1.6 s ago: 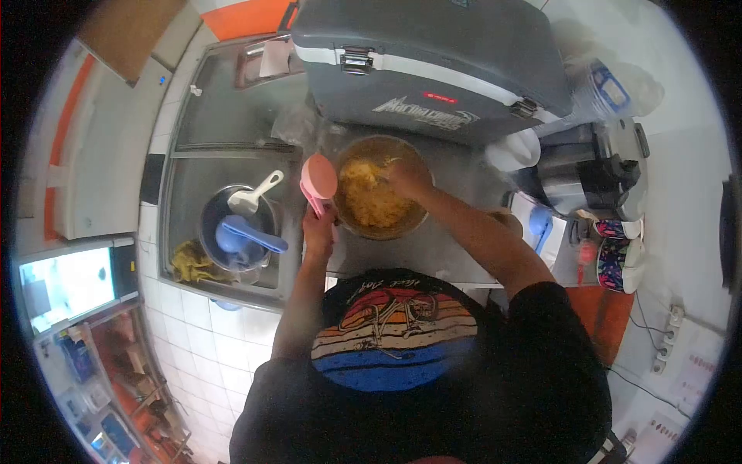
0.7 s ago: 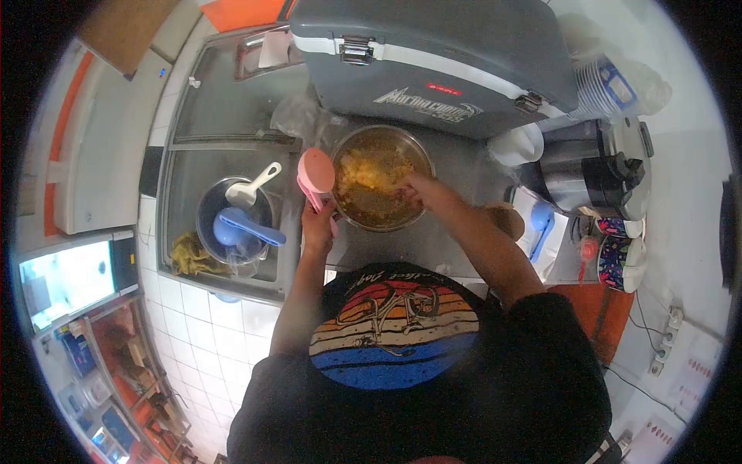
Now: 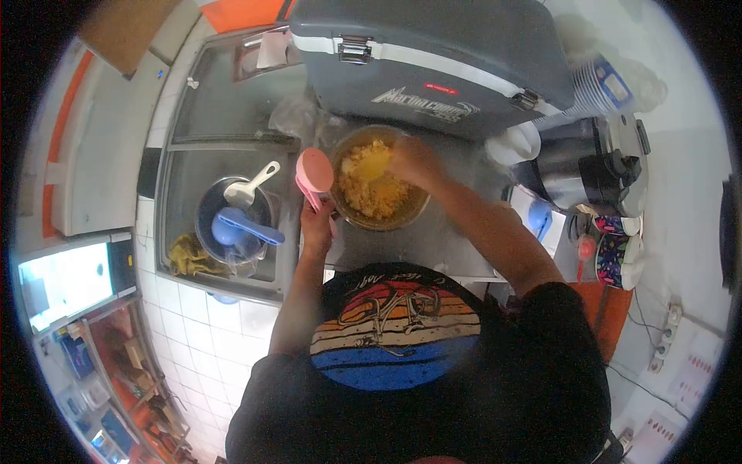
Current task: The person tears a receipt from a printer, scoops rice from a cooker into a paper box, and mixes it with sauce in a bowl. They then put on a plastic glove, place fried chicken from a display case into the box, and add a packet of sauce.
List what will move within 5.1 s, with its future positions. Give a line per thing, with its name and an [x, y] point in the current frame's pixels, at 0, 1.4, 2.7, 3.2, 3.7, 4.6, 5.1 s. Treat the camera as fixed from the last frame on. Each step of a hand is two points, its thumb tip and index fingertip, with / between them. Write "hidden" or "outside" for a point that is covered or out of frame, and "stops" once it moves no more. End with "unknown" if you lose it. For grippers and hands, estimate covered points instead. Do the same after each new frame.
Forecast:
translucent rice paddle: [373, 167] [390, 180] [363, 176] [373, 162] [397, 185] [373, 176] [356, 177]
right hand: [390, 165]/[395, 161] [406, 188]/[408, 179] [379, 175]/[383, 166] [388, 179]/[393, 175] [408, 182]/[414, 176] [391, 167]/[400, 158] [372, 173]/[378, 169]

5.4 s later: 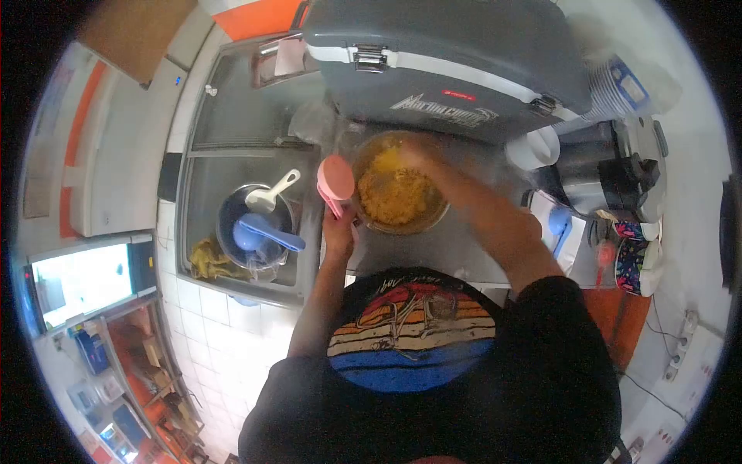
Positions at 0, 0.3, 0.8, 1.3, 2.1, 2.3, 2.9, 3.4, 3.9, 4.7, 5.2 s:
translucent rice paddle: [391, 160] [384, 171] [401, 186] [399, 184] [410, 187] [394, 201] [405, 177] [382, 183] [389, 196] [386, 172] [410, 166]
right hand: [404, 164]/[408, 161] [400, 182]/[405, 176] [413, 180]/[421, 173] [408, 175]/[413, 170] [426, 193]/[431, 189] [415, 195]/[413, 197] [418, 176]/[427, 166] [400, 181]/[406, 178] [401, 196]/[399, 201] [408, 173]/[411, 167] [424, 175]/[432, 174]

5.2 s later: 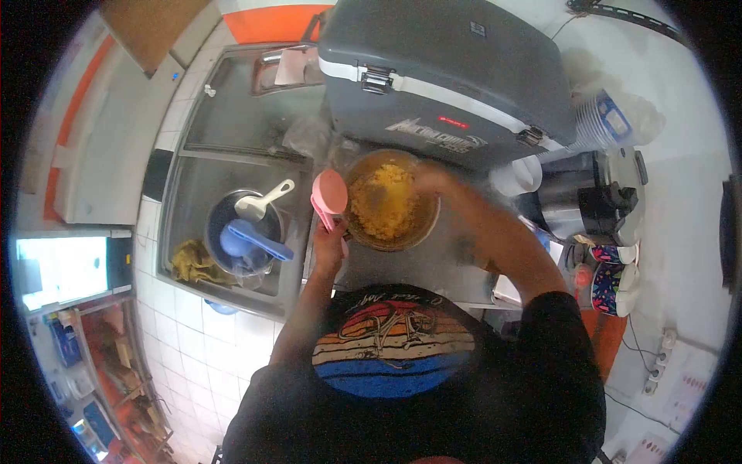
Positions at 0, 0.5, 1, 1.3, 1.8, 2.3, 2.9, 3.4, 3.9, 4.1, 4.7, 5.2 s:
pink measuring scoop: [329, 196] [330, 195] [330, 197] [337, 197] [359, 193] [360, 192] [349, 194] [348, 196] [338, 191] [349, 186] [371, 193] [335, 178]
translucent rice paddle: [400, 186] [376, 202] [392, 221] [377, 210] [403, 194] [418, 177] [413, 183] [398, 215] [384, 205] [398, 192] [408, 188] [380, 194]
left hand: [343, 224]/[340, 220] [344, 222]/[340, 217] [344, 222]/[342, 216] [343, 221]/[342, 220] [356, 216]/[349, 211] [356, 220]/[358, 211] [350, 220]/[346, 206] [350, 221]/[349, 208] [344, 219]/[343, 206] [350, 213]/[349, 201] [364, 218]/[369, 217] [339, 204]/[338, 192]
right hand: [413, 196]/[419, 195] [397, 211]/[397, 208] [398, 223]/[398, 202] [386, 214]/[390, 209] [421, 206]/[420, 204] [427, 190]/[424, 187] [428, 193]/[425, 191] [418, 218]/[419, 211] [394, 207]/[396, 213] [412, 203]/[414, 210] [423, 213]/[418, 204] [395, 188]/[392, 186]

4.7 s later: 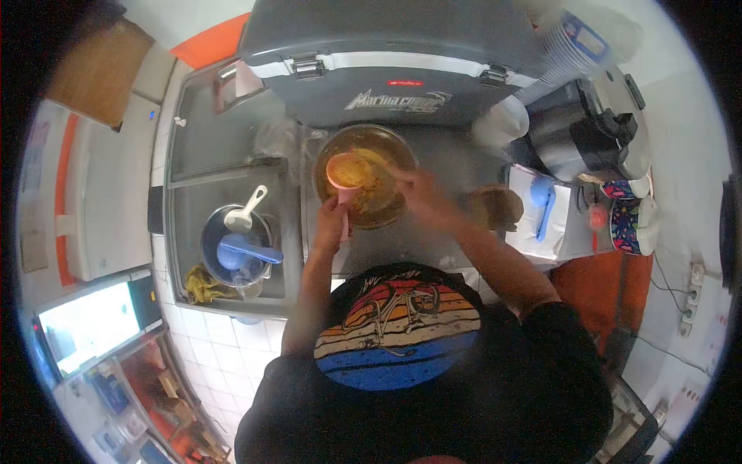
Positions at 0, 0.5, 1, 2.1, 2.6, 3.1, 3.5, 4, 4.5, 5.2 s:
pink measuring scoop: [347, 176] [305, 172] [304, 175] [317, 168] [364, 182] [364, 182] [366, 187] [357, 185] [360, 183] [365, 185]
translucent rice paddle: [378, 162] [358, 175] [372, 186] [373, 168] [374, 182] [375, 181] [377, 185] [381, 167] [374, 177] [393, 174]
left hand: [345, 203]/[351, 201] [314, 196]/[312, 185] [312, 199]/[313, 187] [320, 192]/[323, 183] [361, 198]/[366, 202] [353, 205]/[358, 210] [356, 208]/[361, 210] [350, 214]/[355, 215] [348, 210]/[354, 208] [360, 215]/[364, 211]
right hand: [398, 185]/[393, 176] [371, 166]/[368, 164] [401, 177]/[394, 172] [393, 180]/[394, 176] [396, 207]/[388, 197] [403, 201]/[390, 190] [402, 204]/[388, 190] [405, 182]/[403, 175] [396, 176]/[402, 184] [427, 186]/[425, 186]

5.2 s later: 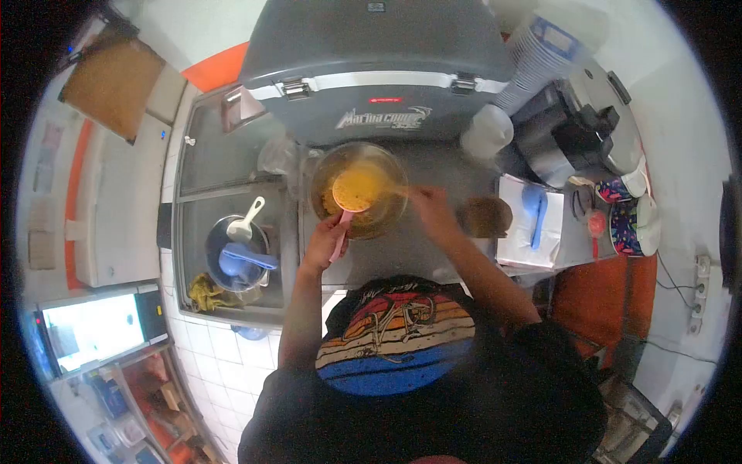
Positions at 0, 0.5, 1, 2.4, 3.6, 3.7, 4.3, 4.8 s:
pink measuring scoop: [352, 195] [469, 212] [481, 214] [342, 198] [337, 198] [337, 198] [337, 198] hidden
translucent rice paddle: [374, 182] [549, 213] [562, 230] [492, 193] [412, 216] [412, 216] hidden hidden
brown paper box: [486, 217] [486, 217] [486, 217] [486, 217] [483, 223] [478, 225] [488, 328] [511, 438]
clear plastic glove: hidden hidden hidden hidden hidden hidden [526, 426] outside
left hand: [347, 223]/[352, 220] [468, 239]/[464, 227] [481, 238]/[488, 214] [353, 215]/[341, 213] [479, 233]/[476, 198] [478, 235]/[477, 200] [483, 340]/[491, 307] [497, 444]/[516, 431]
right hand: [407, 192]/[407, 194] [560, 239]/[554, 240] [573, 254]/[566, 251] [503, 213]/[497, 208] [555, 323]/[559, 316] [543, 343]/[546, 338] [516, 435]/[512, 437] outside

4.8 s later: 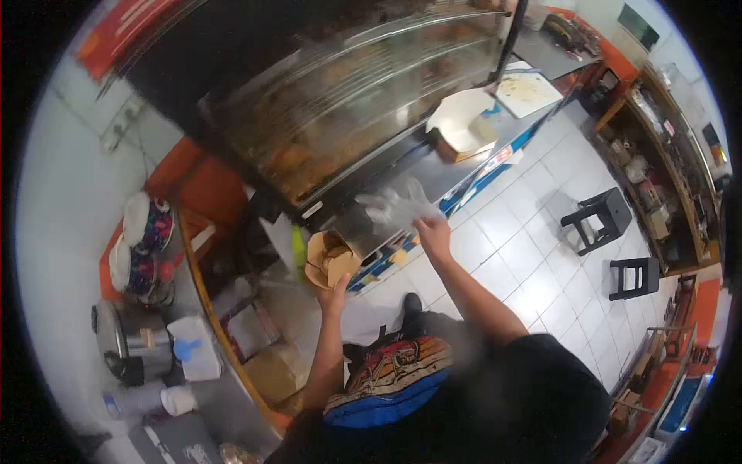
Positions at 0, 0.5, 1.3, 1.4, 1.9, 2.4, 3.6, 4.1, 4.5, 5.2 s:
brown paper box: [332, 260] [350, 203] stops
clear plastic glove: [398, 205] [439, 193] [398, 183] [403, 183] [366, 124] [284, 53] [284, 58] [314, 62] [348, 163] [319, 123]
sliding glass door: [307, 128] [307, 128] [307, 128] [307, 128] [310, 116] [308, 75] stops
fried chicken piece: hidden hidden hidden hidden hidden hidden hidden [270, 68] [323, 151] [292, 203]
left hand: [346, 275]/[320, 259] [439, 247]/[428, 225] [403, 237]/[407, 234] [404, 243]/[409, 239] [338, 150]/[329, 125] [333, 258]/[332, 237] [291, 290]/[290, 280] [291, 280]/[289, 269] [292, 289]/[291, 279] [292, 295]/[291, 285]
right hand: [415, 221]/[417, 222] [452, 220]/[442, 202] [442, 156]/[396, 142] [439, 149]/[394, 136] [342, 102]/[333, 89] [232, 90]/[236, 81] [243, 33]/[246, 35] [277, 57]/[287, 52] [325, 153]/[332, 152] [291, 127]/[285, 115]

